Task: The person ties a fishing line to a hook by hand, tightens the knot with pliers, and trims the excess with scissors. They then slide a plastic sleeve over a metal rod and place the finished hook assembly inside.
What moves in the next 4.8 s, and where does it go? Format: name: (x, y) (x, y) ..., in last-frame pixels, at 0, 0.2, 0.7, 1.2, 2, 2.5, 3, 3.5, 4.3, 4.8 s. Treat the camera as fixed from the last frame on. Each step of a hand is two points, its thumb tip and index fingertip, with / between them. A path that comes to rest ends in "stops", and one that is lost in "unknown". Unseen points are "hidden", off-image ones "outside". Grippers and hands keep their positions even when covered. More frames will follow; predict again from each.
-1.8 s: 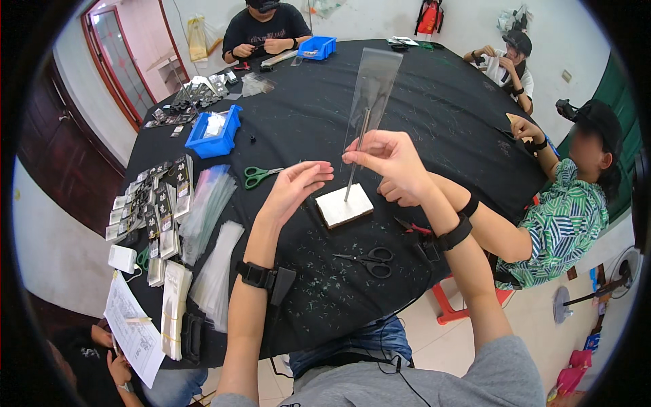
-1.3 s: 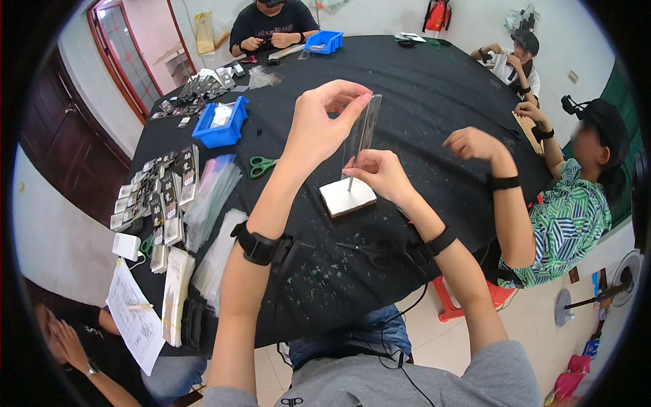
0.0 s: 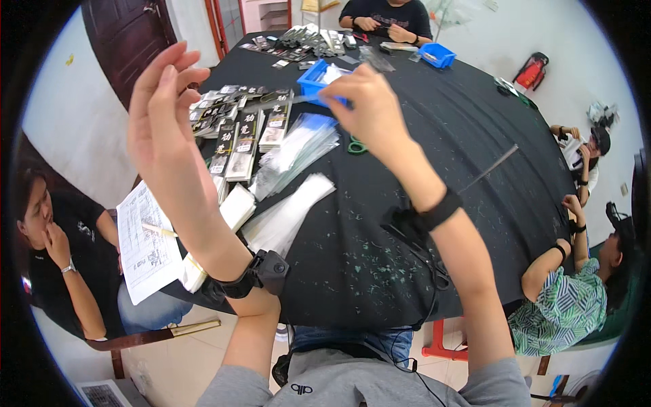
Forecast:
clear plastic sleeve: (280, 102) (280, 156) (293, 150) hidden hidden hidden hidden hidden hidden hidden
green fishing line with hooks: (487, 211) (487, 211) (487, 211) (487, 211) (473, 201) (512, 224) (497, 236) (485, 221) (470, 207) (463, 202)
left hand: (162, 73)/(179, 48) (145, 92)/(159, 64) (167, 86)/(184, 56) (285, 71)/(298, 53) (323, 82)/(338, 71) (457, 179)/(465, 174) (479, 234)/(484, 228) (469, 203)/(462, 216) (462, 172)/(457, 194) (453, 161)/(452, 180)
right hand: (331, 103)/(326, 99) (308, 138)/(300, 137) (328, 164)/(319, 153) (494, 196)/(495, 192) (468, 187)/(470, 187) (512, 214)/(516, 209) (497, 236)/(506, 221) (488, 237)/(484, 223) (473, 227)/(448, 246) (460, 228)/(436, 224)

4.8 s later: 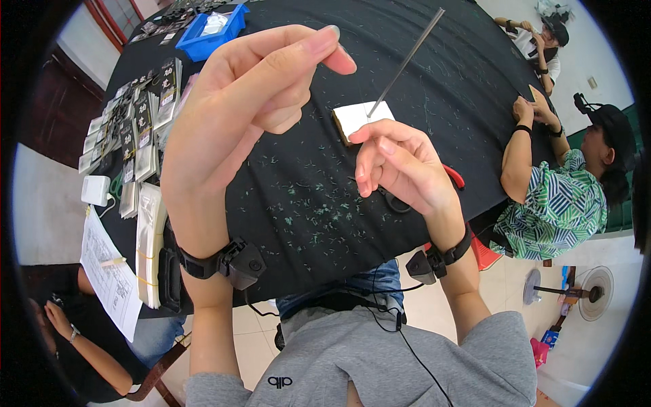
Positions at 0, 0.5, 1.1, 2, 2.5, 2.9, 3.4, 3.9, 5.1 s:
green fishing line with hooks: (356, 97) (371, 68) (366, 69) (352, 87) (352, 95) (355, 108) (362, 117) (355, 124) (377, 243)
left hand: (317, 40)/(334, 71) (306, 33)/(331, 59) (299, 28)/(322, 50) (302, 31)/(323, 55) (315, 38)/(337, 63) (340, 43)/(361, 81) (346, 46)/(380, 91) (320, 59)/(335, 106) (378, 266)/(381, 260)
right hand: (389, 137)/(352, 141) (393, 137)/(366, 120) (416, 144)/(401, 113) (368, 152)/(360, 150) (345, 164)/(339, 159) (331, 178)/(325, 175) (330, 187)/(325, 190) (358, 181)/(351, 178) (412, 274)/(412, 260)

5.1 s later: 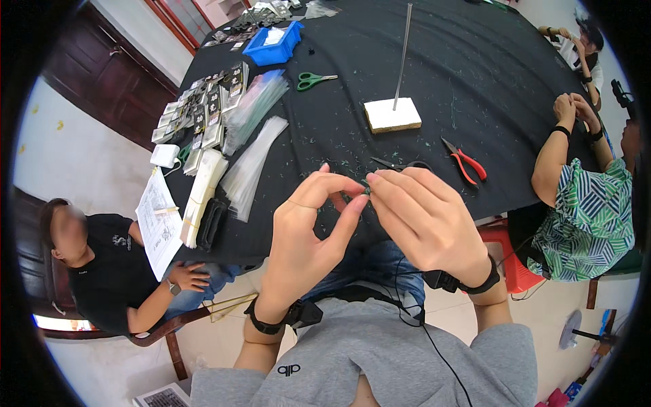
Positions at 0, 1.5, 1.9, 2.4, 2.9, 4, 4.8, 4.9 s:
green fishing line with hooks: (366, 189) (356, 156) (360, 163) (351, 157) (356, 163) stops
left hand: (358, 201)/(358, 191) (348, 164)/(350, 157) (350, 175)/(352, 168) (344, 167)/(342, 155) (349, 175)/(344, 160) (351, 179)/(348, 166) (354, 179)/(351, 160) (354, 178)/(350, 160)
right hand: (394, 221)/(387, 199) (379, 170)/(375, 147) (382, 176)/(375, 149) (362, 160)/(367, 135) (358, 169)/(364, 147) (353, 176)/(358, 159) (357, 172)/(357, 146) (358, 172)/(357, 151)

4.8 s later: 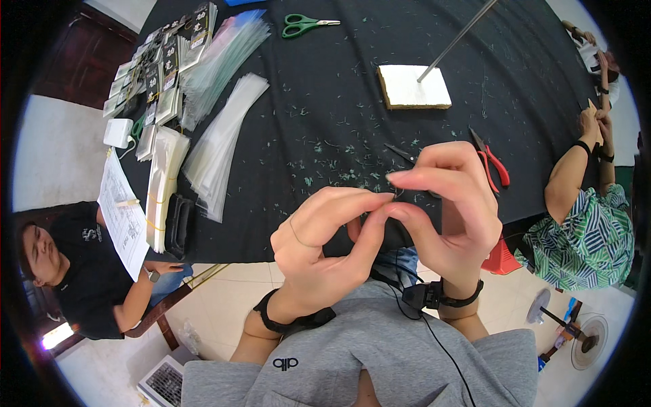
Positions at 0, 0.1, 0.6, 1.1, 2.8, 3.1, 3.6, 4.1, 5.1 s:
green fishing line with hooks: (395, 195) (390, 198) (371, 176) (364, 173) (369, 175) (365, 173) (361, 179) (366, 190) (408, 207)
red-handled pliers: (488, 158) (488, 158) (488, 158) (492, 156) (412, 193) (441, 174) (487, 157) stops
black scissors: (404, 156) (404, 156) (404, 156) (404, 156) (404, 156) (404, 156) (404, 156) (424, 159) (417, 161)
left hand: (379, 209)/(383, 191) (379, 207)/(383, 191) (363, 189)/(364, 178) (355, 185)/(357, 172) (365, 190)/(366, 178) (360, 185)/(360, 174) (354, 191)/(356, 179) (358, 200)/(361, 191) (395, 212)/(398, 207)
right hand: (388, 206)/(401, 178) (389, 206)/(399, 186) (464, 171)/(481, 162) (488, 170)/(498, 172) (405, 221)/(420, 212) (432, 201)/(446, 199) (483, 169)/(498, 154) (438, 181)/(446, 165) (427, 201)/(443, 155)

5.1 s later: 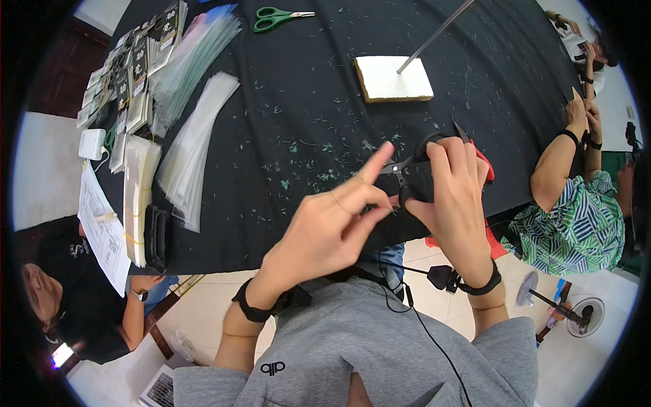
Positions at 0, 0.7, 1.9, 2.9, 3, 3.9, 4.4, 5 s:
green fishing line with hooks: (392, 209) (354, 171) (360, 182) (362, 182) (363, 182) (363, 187) (355, 187) (375, 213)
black scissors: (405, 171) (405, 190) (406, 196) (410, 186) (410, 186) (411, 192) (422, 146) (414, 149)
left hand: (378, 213)/(381, 209) (340, 179)/(352, 170) (352, 196)/(356, 184) (350, 195)/(349, 180) (351, 196)/(350, 181) (356, 202)/(354, 186) (340, 197)/(348, 189) (364, 220)/(368, 212)
right hand: (410, 198)/(427, 150) (412, 211)/(427, 184) (421, 214)/(438, 198) (412, 206)/(441, 184) (413, 205)/(441, 184) (435, 198)/(446, 196) (436, 166)/(448, 153) (385, 223)/(381, 192)

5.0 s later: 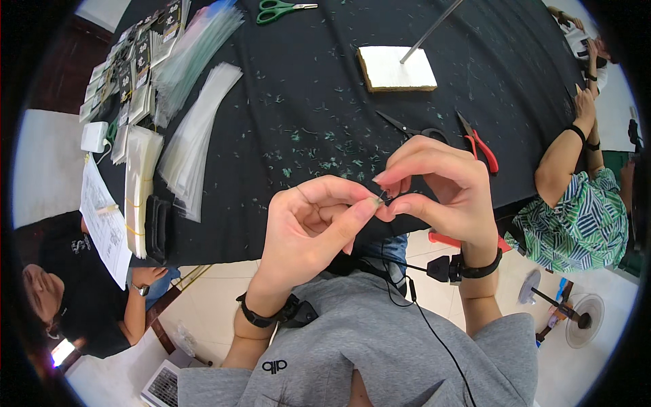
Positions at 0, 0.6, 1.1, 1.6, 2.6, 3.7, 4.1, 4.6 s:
green fishing line with hooks: (379, 199) (386, 196) (463, 154) outside outside outside outside outside
left hand: (368, 206)/(372, 199) (371, 206)/(379, 197) (317, 233)/(351, 268) outside outside/(381, 5) (439, 18)/(416, 41) (442, 21)/(419, 40) (446, 21)/(422, 41)
right hand: (389, 210)/(385, 177) (392, 200)/(395, 187) (523, 137)/(536, 133) unknown

